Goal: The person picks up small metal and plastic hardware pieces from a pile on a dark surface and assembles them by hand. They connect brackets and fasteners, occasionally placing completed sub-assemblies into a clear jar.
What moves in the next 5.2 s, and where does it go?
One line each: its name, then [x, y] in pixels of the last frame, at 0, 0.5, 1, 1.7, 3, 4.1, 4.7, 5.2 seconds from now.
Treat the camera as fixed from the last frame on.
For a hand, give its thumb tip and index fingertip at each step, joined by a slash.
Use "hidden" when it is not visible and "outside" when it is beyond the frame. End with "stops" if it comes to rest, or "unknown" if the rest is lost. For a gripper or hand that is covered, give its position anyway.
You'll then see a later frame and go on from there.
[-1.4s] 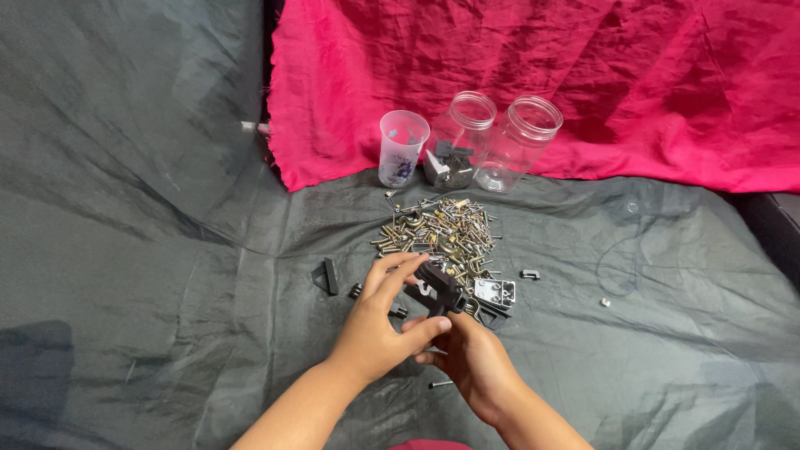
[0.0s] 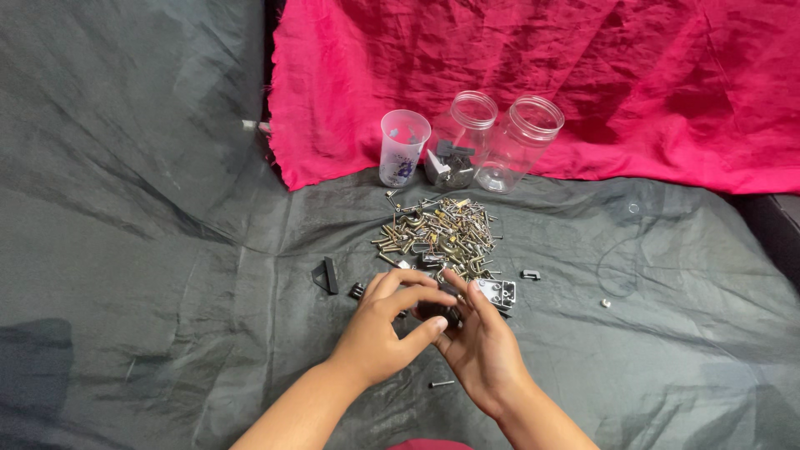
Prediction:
black plastic pronged mount: [436, 312] [447, 308] [441, 298] [433, 289] [427, 298] [432, 274] [499, 107] hidden
left hand: [439, 327]/[446, 303] [438, 326]/[434, 298] [433, 315]/[423, 295] [421, 298]/[396, 254] [429, 322]/[422, 266] [394, 293]/[387, 270] [397, 333]/[393, 293] [390, 326]/[381, 294]
right hand: [476, 285]/[441, 274] [489, 283]/[468, 274] [455, 309]/[465, 274] [455, 298]/[439, 295] [445, 301]/[441, 305] [458, 280]/[451, 269] [528, 84]/[505, 99] [516, 210]/[515, 206]

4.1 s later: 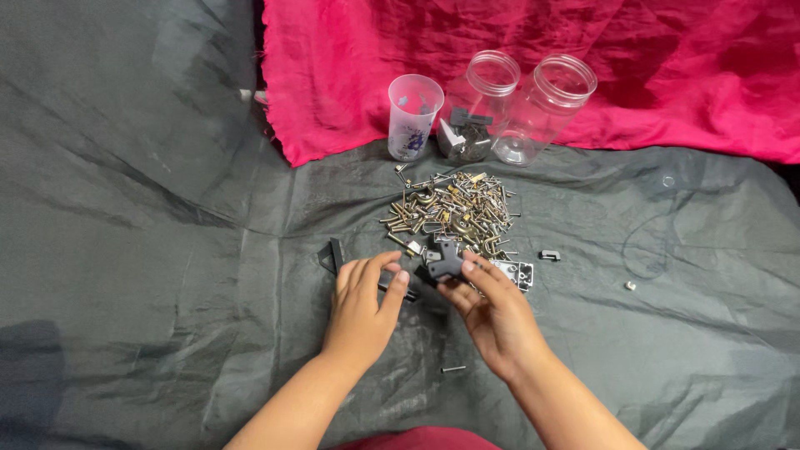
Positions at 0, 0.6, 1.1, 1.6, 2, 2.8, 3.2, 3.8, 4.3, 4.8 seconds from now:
black plastic pronged mount: [444, 259] [522, 70] hidden hidden hidden hidden hidden hidden hidden hidden
light gray plastic bracket: [515, 275] [515, 275] [515, 275] [515, 279] [488, 278] [413, 310] [410, 310] [414, 317] [416, 319] [428, 311]
left hand: [404, 279]/[396, 255] [407, 319]/[402, 278] [400, 311]/[390, 278] [402, 309]/[389, 291] [407, 314]/[392, 272] [411, 340]/[409, 279] [413, 345]/[409, 281] [412, 341]/[408, 294] [416, 343]/[400, 302] [405, 323]/[400, 312]
right hand: [473, 266]/[464, 253] [556, 41]/[529, 61] [537, 187]/[535, 182] [522, 295]/[526, 275] [496, 287]/[491, 268] [430, 313]/[421, 312] [423, 311]/[422, 301] [431, 309]/[420, 301] [439, 306]/[421, 303] [457, 296]/[431, 316]

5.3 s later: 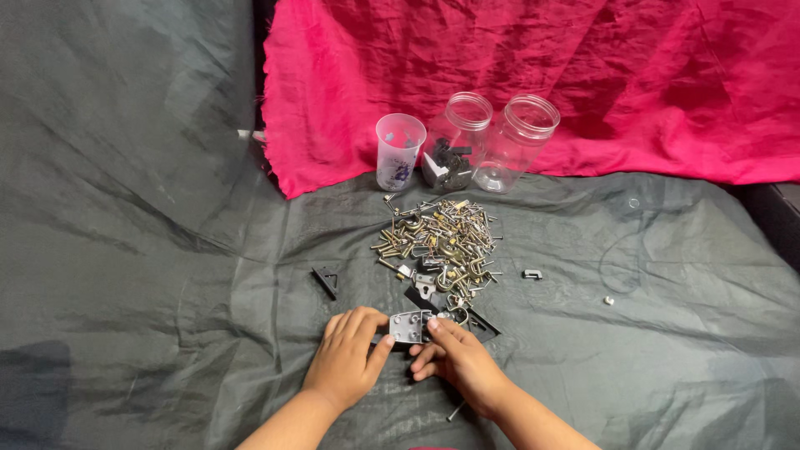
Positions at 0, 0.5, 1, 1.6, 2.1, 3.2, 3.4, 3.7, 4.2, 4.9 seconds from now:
light gray plastic bracket: [411, 326] [407, 336] [401, 327] [395, 324] [396, 324] [401, 333] [401, 329] [405, 333] [401, 326] [400, 327]
left hand: [390, 338]/[384, 321] [401, 355]/[389, 326] [393, 339]/[386, 328] [392, 338]/[382, 308] [398, 342]/[387, 308] [396, 349]/[393, 317] [394, 345]/[394, 319] [391, 346]/[392, 320] [396, 339]/[385, 326] [405, 349]/[392, 313]
right hand: [435, 322]/[418, 332] [431, 322]/[416, 357] [415, 339]/[410, 317] [417, 323]/[410, 335] [416, 327]/[411, 321] [428, 314]/[420, 346] [428, 315]/[414, 336] [432, 323]/[407, 318] [410, 347]/[409, 320] [424, 326]/[418, 345]

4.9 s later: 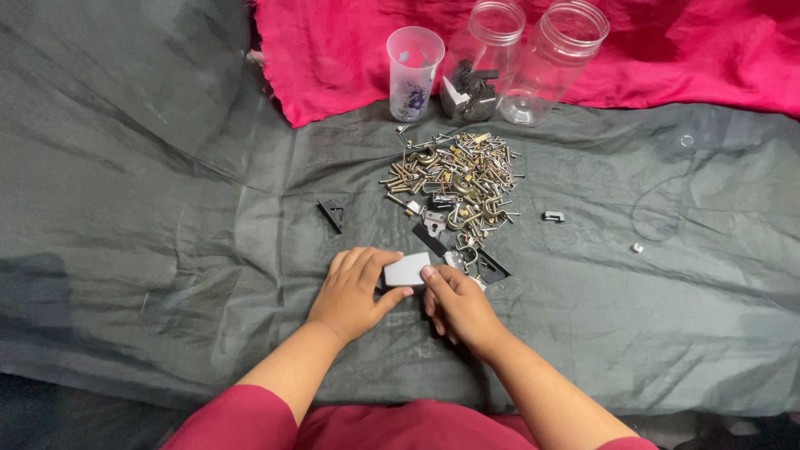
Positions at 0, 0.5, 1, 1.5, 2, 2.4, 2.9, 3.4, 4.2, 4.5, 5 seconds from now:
light gray plastic bracket: [406, 270] [411, 271] [409, 277] [424, 262] [509, 60] [512, 8] [469, 57] stops
long black plastic extension arm: hidden hidden hidden [389, 292] [389, 292] [389, 292] [389, 292] [389, 292] [389, 292] [389, 292] [393, 275]
left hand: [408, 292]/[396, 255] [401, 282]/[395, 260] [398, 279]/[392, 271] [396, 278]/[390, 273] [395, 281]/[389, 278] [395, 281]/[388, 276] [397, 281]/[391, 275] [405, 288]/[401, 264] [375, 260]/[374, 234] [352, 254]/[352, 230] [378, 285]/[381, 264]
right hand: [430, 270]/[424, 289] [418, 293]/[422, 259] [420, 283]/[419, 283] [439, 263]/[431, 272] [537, 66]/[521, 94] outside/[523, 24] [502, 137]/[500, 137] [447, 249]/[454, 211] [437, 253]/[445, 227] [413, 282]/[411, 263] [409, 295]/[418, 274]

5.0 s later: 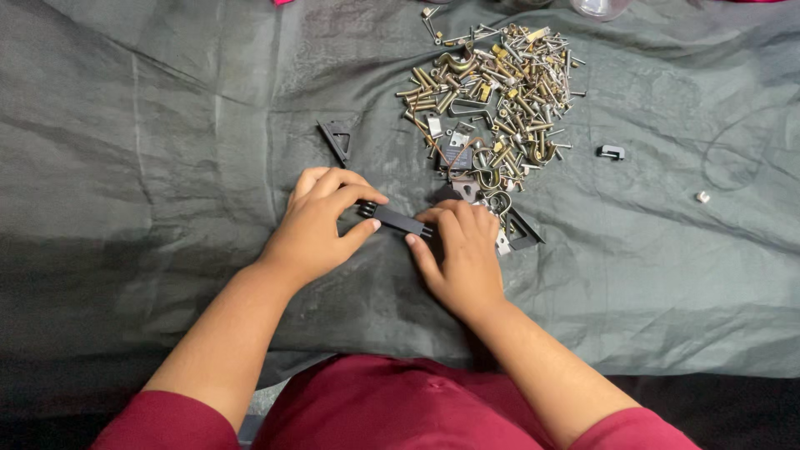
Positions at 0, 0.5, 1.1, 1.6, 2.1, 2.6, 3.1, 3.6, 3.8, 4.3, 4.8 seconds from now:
long black plastic extension arm: [395, 220] [397, 214] [387, 213] [388, 216] [393, 216] [393, 208] [392, 215] [392, 211] [396, 209] [396, 210] [383, 203]
left hand: [375, 227]/[381, 202] [375, 209]/[372, 195] [370, 220]/[362, 186] [371, 222]/[372, 182] [374, 213]/[358, 196] [371, 218]/[369, 175] [372, 213]/[365, 189] [372, 210]/[359, 186] [372, 213]/[360, 182] [369, 210]/[370, 180] [381, 206]/[368, 181]
right hand: [412, 240]/[425, 216] [415, 231]/[427, 208] [416, 223]/[421, 212] [413, 233]/[424, 219] [416, 232]/[429, 219] [417, 229]/[427, 223] [415, 231]/[426, 218] [412, 234]/[427, 219] [415, 231]/[429, 222] [418, 229]/[428, 221] [414, 234]/[420, 211]

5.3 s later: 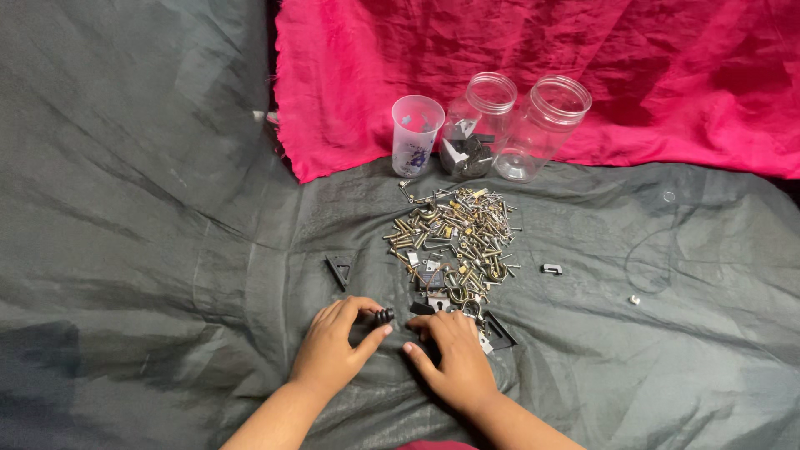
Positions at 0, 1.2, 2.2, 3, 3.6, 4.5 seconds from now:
long black plastic extension arm: [378, 319] [378, 318] [416, 339] [419, 312] [416, 332] [420, 349]
left hand: [385, 329]/[373, 311] [372, 323]/[365, 297] [395, 349]/[398, 329] [392, 346]/[393, 318] stops
right hand: [407, 349]/[413, 325] [404, 351]/[416, 316] [410, 358]/[416, 319] [409, 330]/[417, 317] [422, 316]/[400, 320] [425, 315]/[409, 310]

